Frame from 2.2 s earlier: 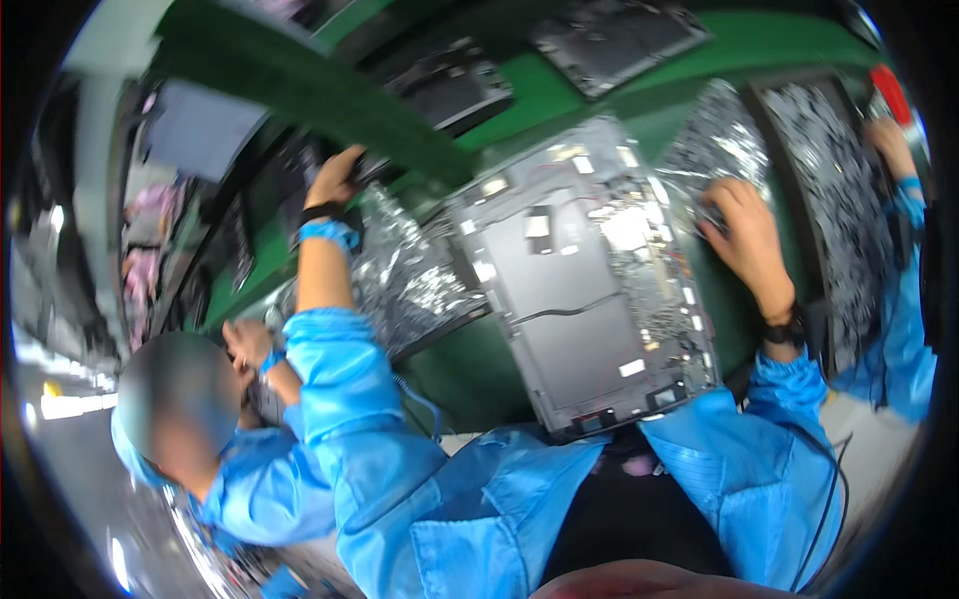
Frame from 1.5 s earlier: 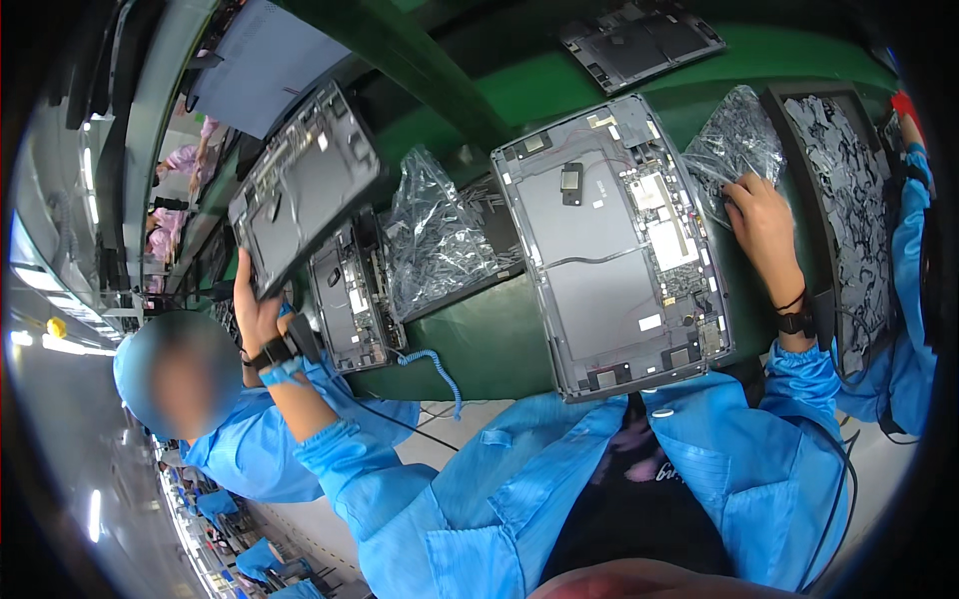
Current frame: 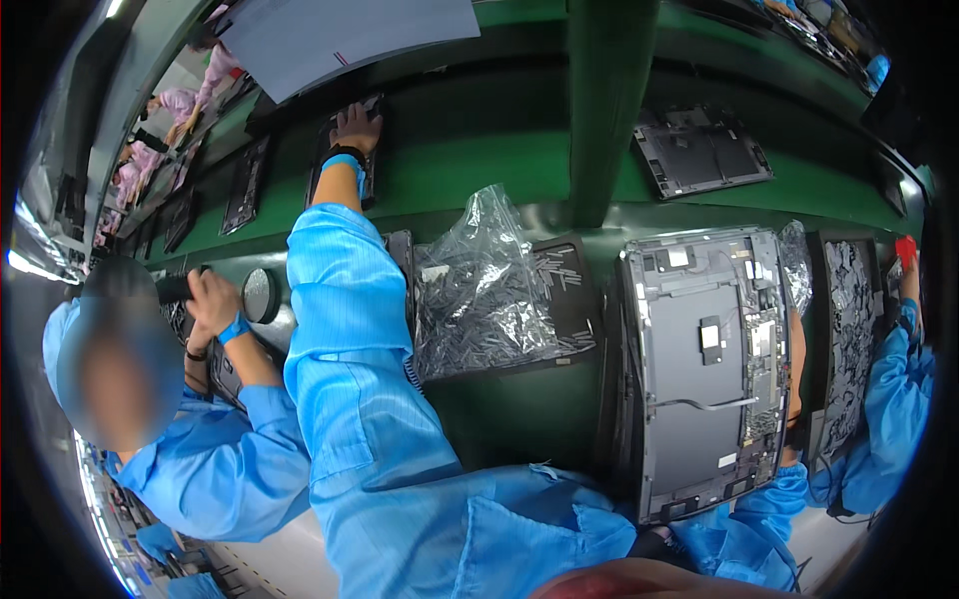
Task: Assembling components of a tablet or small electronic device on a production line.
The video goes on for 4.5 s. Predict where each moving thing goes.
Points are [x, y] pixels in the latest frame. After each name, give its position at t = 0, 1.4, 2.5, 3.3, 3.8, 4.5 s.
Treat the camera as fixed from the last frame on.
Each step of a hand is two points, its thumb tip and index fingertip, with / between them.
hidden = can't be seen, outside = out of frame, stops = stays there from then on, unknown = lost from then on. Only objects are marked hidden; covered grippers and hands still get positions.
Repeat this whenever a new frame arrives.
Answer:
open gray tablet chassis: [346, 156] [363, 200] stops
open gray tablet chassis: [701, 154] [701, 154] [676, 125] [666, 390] [647, 371] [682, 381]
left hand: [380, 117]/[357, 102] [617, 300]/[590, 223] [623, 343]/[581, 237] [629, 407]/[625, 349] [591, 388]/[570, 310] [732, 300]/[763, 256]
right hand: [778, 332]/[779, 316] [765, 329]/[771, 317] [743, 102]/[739, 103] [845, 354]/[840, 335] [750, 313]/[752, 310] [795, 288]/[799, 273]

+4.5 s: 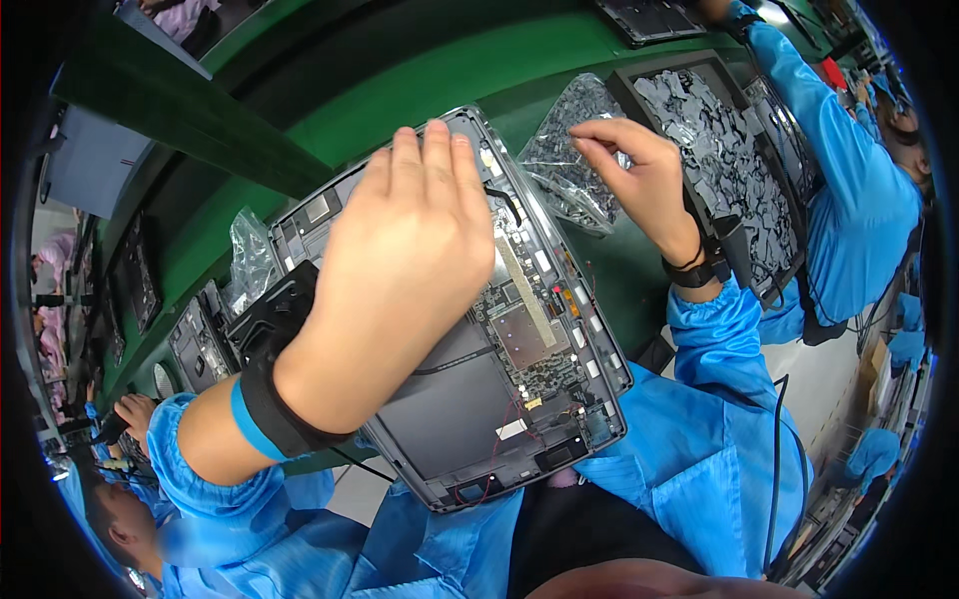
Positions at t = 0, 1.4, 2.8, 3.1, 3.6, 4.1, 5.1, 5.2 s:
small black plastic strip: hidden hidden hidden hidden [273, 318] [380, 266] stops
tiny dark component: [572, 136] [525, 123] [502, 96] [513, 88] [485, 94] [452, 124] [475, 122] [472, 120]
left hand: [435, 207]/[448, 140] [456, 244]/[460, 200] [361, 304]/[353, 295] [344, 304]/[344, 290] [265, 331]/[261, 308] [361, 286]/[359, 263] unknown
right hand: [581, 144]/[577, 125] [530, 127]/[533, 115] [514, 108]/[498, 92] [529, 95]/[512, 87] [505, 101]/[507, 90] [469, 124]/[477, 114] [493, 132]/[490, 116] [491, 129]/[488, 112]

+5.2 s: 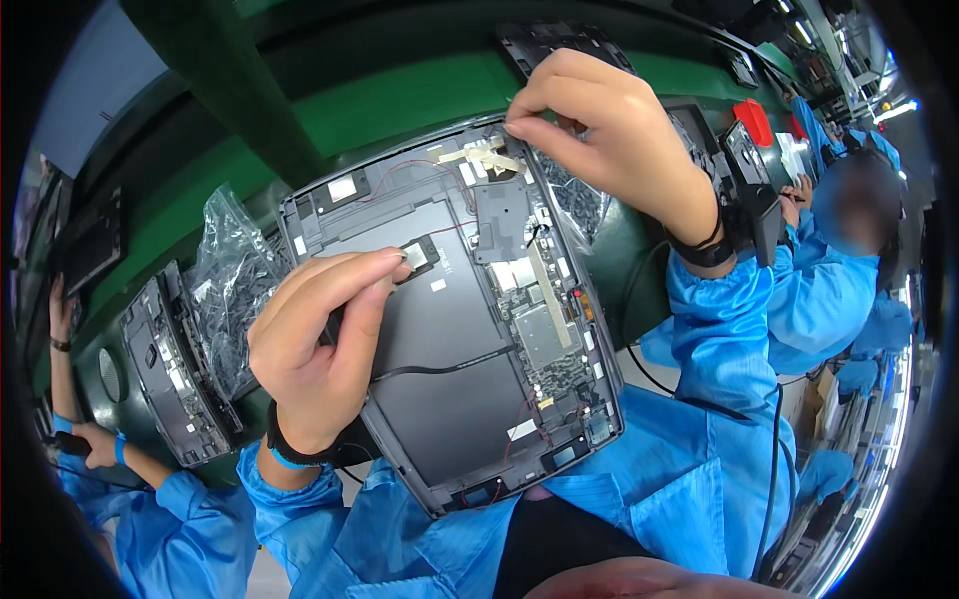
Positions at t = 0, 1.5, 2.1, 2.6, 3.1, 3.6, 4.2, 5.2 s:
small black plastic strip: [405, 256] [397, 265] [400, 259] [399, 250] [405, 246] [429, 232] [486, 116] [467, 132]
left hand: [380, 281]/[388, 255] [377, 286]/[383, 260] [379, 283]/[383, 256] [377, 274]/[381, 247] [367, 265]/[355, 189] [406, 244]/[405, 149] [409, 130]/[412, 102] [454, 145]/[432, 146]
right hand: [522, 139]/[524, 122] [518, 138]/[510, 121] [512, 140]/[495, 114] [514, 133]/[495, 112] [496, 164]/[481, 143] [472, 216]/[473, 200] [511, 113]/[523, 97] [504, 140]/[502, 123]

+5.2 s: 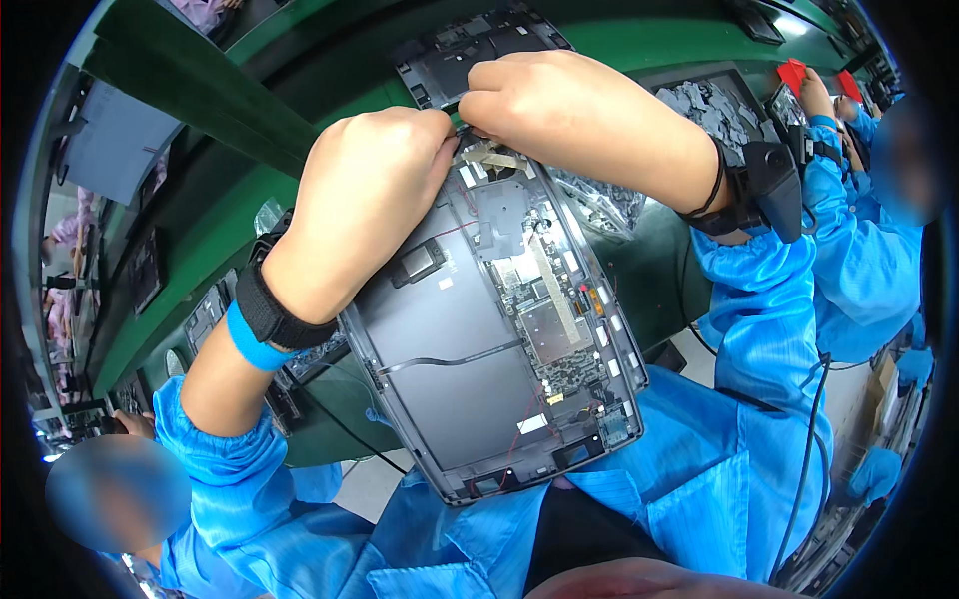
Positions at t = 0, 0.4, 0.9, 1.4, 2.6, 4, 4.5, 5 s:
left hand: [447, 145]/[428, 148] [434, 144]/[414, 147] [443, 140]/[425, 143] [440, 141]/[427, 141] [442, 131]/[436, 132] [363, 207]/[348, 134] [392, 375]/[382, 322] [391, 371]/[372, 315]
right hand: [499, 131]/[491, 116] [482, 130]/[471, 116] [483, 132]/[476, 116] [482, 125]/[480, 111] [528, 190]/[505, 150] [553, 221]/[531, 145] [493, 149]/[484, 102] [571, 143]/[546, 91]

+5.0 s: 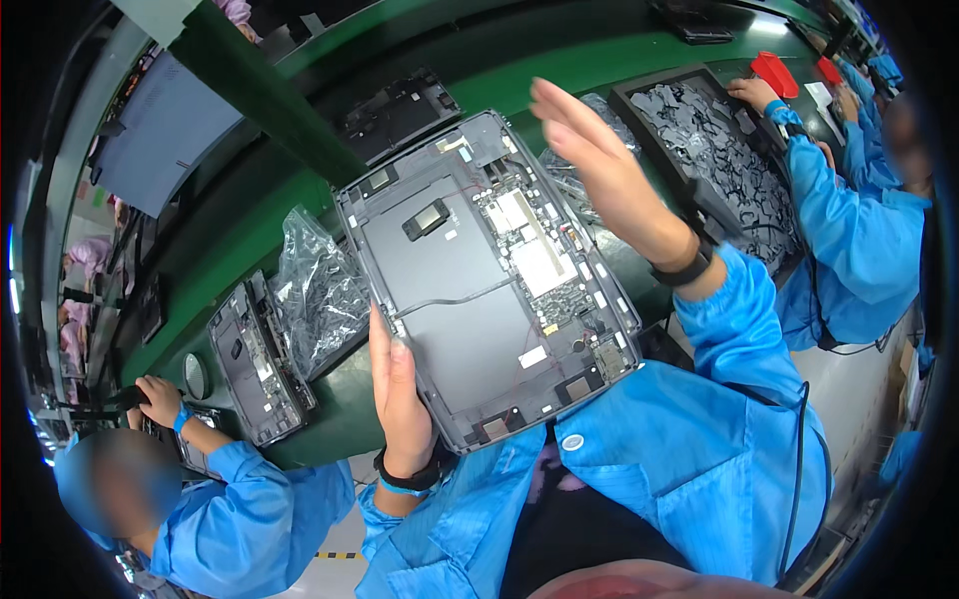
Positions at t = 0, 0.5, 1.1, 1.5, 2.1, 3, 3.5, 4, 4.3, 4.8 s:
open gray tablet chassis: [482, 279] [464, 260] [475, 25] [341, 126] stops
open gray tablet chassis: [393, 115] [381, 122] [374, 126] [347, 137] [180, 243] [461, 291] [470, 291] [467, 286] stops
tiny dark component: hidden hidden hidden hidden hidden hidden [546, 145] [530, 127] [453, 115] [468, 113]
left hand: [404, 341]/[389, 298] [407, 355]/[372, 285] [326, 175]/[319, 175] [290, 159]/[300, 153] [144, 288]/[146, 283] [309, 262]/[315, 249] [448, 187]/[442, 131] [448, 178]/[437, 122] [438, 266]/[417, 188] [361, 311]/[352, 297]
right hand: [551, 135]/[531, 98] [614, 231]/[575, 171] [538, 12]/[530, 9] [520, 39]/[514, 41] [596, 201]/[592, 197] [592, 207]/[595, 203] [559, 146]/[547, 133] [534, 128]/[529, 119] [462, 118]/[469, 115] [468, 116]/[461, 109]

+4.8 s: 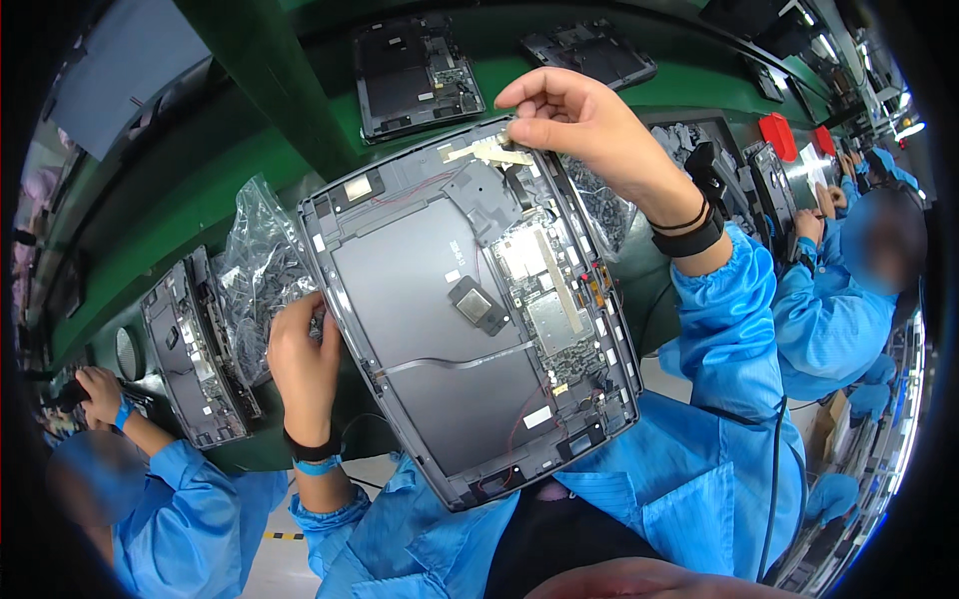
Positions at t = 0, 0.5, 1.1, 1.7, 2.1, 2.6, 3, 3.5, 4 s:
small black plastic strip: hidden hidden hidden hidden [269, 294] [372, 289] [373, 287] [387, 287] [413, 249]
tiny dark component: [509, 118] [519, 115] [514, 137] [521, 131] hidden hidden hidden hidden hidden
left hand: [324, 316]/[315, 298] [338, 314]/[332, 300] [350, 309]/[351, 292] [349, 301]/[352, 292] [271, 299]/[271, 291] [371, 302]/[352, 290] [370, 302]/[352, 290] [378, 303]/[360, 291] [387, 274]/[383, 235]
right hand: [513, 123]/[499, 110] [523, 127]/[513, 111] [528, 125]/[527, 120] [528, 122]/[528, 115] [525, 124]/[510, 101] [526, 124]/[509, 117] [513, 135]/[506, 115] [521, 138]/[517, 123] [521, 124]/[518, 95]

